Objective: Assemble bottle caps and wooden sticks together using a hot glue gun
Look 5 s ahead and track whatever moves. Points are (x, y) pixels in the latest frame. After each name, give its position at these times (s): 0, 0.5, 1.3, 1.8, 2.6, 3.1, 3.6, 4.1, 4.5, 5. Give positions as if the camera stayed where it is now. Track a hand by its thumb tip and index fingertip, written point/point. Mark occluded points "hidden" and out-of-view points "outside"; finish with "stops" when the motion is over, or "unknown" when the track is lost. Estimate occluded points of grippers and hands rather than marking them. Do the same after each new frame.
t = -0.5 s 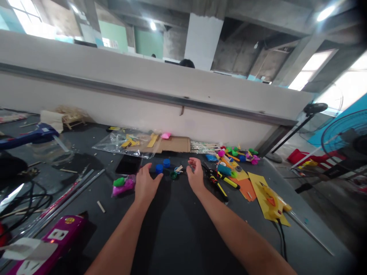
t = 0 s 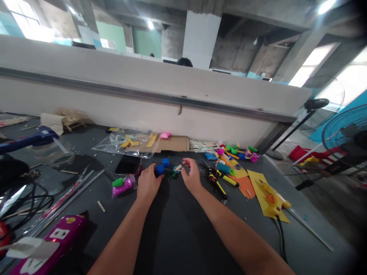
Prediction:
blue bottle cap: (160, 170) (162, 167) (178, 171) (175, 173) (175, 168) (173, 168) (172, 170) (172, 170) (158, 171) (161, 171)
left hand: (161, 174)/(156, 164) (165, 171)/(161, 165) (173, 169)/(176, 174) (177, 173)/(178, 179) (177, 173)/(176, 174) (171, 175)/(171, 166) (176, 175)/(172, 166) (176, 175)/(173, 167) (162, 173)/(161, 167) (162, 175)/(166, 165)
right hand: (184, 168)/(184, 160) (184, 166)/(184, 159) (176, 176)/(177, 166) (172, 180)/(174, 168) (177, 176)/(178, 166) (179, 171)/(178, 164) (176, 175)/(174, 164) (174, 176)/(173, 165) (185, 166)/(182, 162) (180, 168)/(180, 169)

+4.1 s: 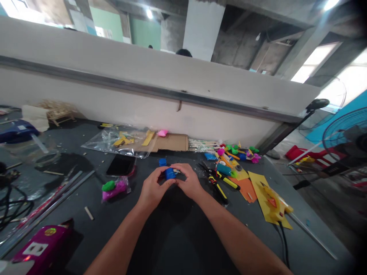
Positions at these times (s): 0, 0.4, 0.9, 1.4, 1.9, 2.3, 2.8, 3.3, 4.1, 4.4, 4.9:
blue bottle cap: (170, 173) (154, 173) (159, 172) (159, 171) (158, 169) (158, 170) stops
short wooden stick: hidden hidden hidden hidden hidden hidden hidden hidden (173, 170) (179, 180) (178, 190)
short wooden stick: hidden hidden hidden hidden hidden hidden hidden hidden (173, 166) (180, 177) (179, 188)
left hand: (173, 178)/(170, 169) (159, 175)/(157, 168) (158, 178)/(163, 166) (159, 175)/(162, 164) (157, 173)/(160, 164) (157, 174)/(159, 164) (157, 176)/(160, 164) (156, 178)/(161, 163) (155, 172)/(158, 165) (174, 177)/(176, 191) (176, 189)/(173, 200)
right hand: (171, 179)/(170, 167) (183, 168)/(181, 163) (178, 170)/(178, 170) (181, 167)/(179, 168) (183, 165)/(179, 164) (185, 166)/(185, 166) (178, 169)/(177, 170) (176, 167)/(178, 168) (177, 166)/(177, 168) (183, 178)/(183, 179) (181, 187)/(179, 189)

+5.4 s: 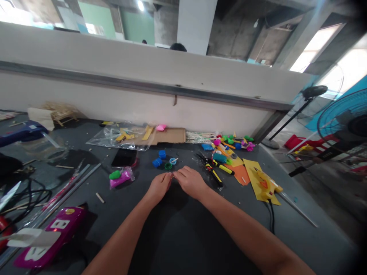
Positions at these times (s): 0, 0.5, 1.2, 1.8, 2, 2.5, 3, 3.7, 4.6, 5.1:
yellow hot glue gun: (266, 185) (266, 185) (266, 185) (266, 185) (266, 185) (266, 185) (266, 185) (268, 182) (198, 171) (202, 166)
short wooden stick: (172, 175) (170, 173) (172, 175) (170, 170) (170, 170) (171, 172) (177, 175) (180, 176) (168, 167) (185, 177)
short wooden stick: (174, 174) (171, 173) (173, 172) (175, 160) stops
left hand: (172, 172)/(169, 183) (168, 172)/(168, 181) (170, 173)/(172, 181) (166, 174)/(169, 181) (167, 174)/(169, 180) (169, 173)/(171, 181) (173, 177)/(173, 181) (176, 178)/(173, 183) (167, 170)/(167, 175) (182, 179)/(182, 186)
right hand: (178, 178)/(174, 176) (174, 174)/(170, 172) (175, 170)/(174, 169) (178, 156)/(176, 156) (176, 156)/(175, 157) (175, 169)/(173, 170) (183, 173)/(181, 175) (266, 186)/(270, 191) (199, 177)/(192, 174) (192, 176)/(195, 170)

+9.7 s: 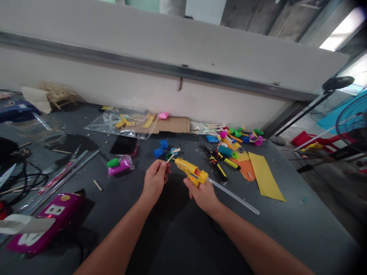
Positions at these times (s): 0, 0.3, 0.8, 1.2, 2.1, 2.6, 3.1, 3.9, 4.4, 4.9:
yellow hot glue gun: (192, 172) (194, 171) (195, 171) (192, 172) (188, 175) (193, 172) (195, 170) (199, 164) (311, 165) hidden
right hand: (185, 179)/(186, 186) (186, 178)/(187, 185) (187, 178)/(187, 184) (185, 179)/(186, 187) (182, 183)/(181, 187) (186, 178)/(187, 186) (187, 177)/(188, 185) (199, 171)/(191, 172) (306, 168)/(300, 165) unknown

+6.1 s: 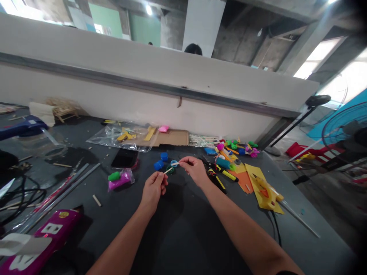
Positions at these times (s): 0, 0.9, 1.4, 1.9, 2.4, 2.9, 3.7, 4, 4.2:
short wooden stick: (176, 163) (175, 170) (174, 171) stops
right hand: (181, 162)/(180, 162) (177, 170)/(177, 170) stops

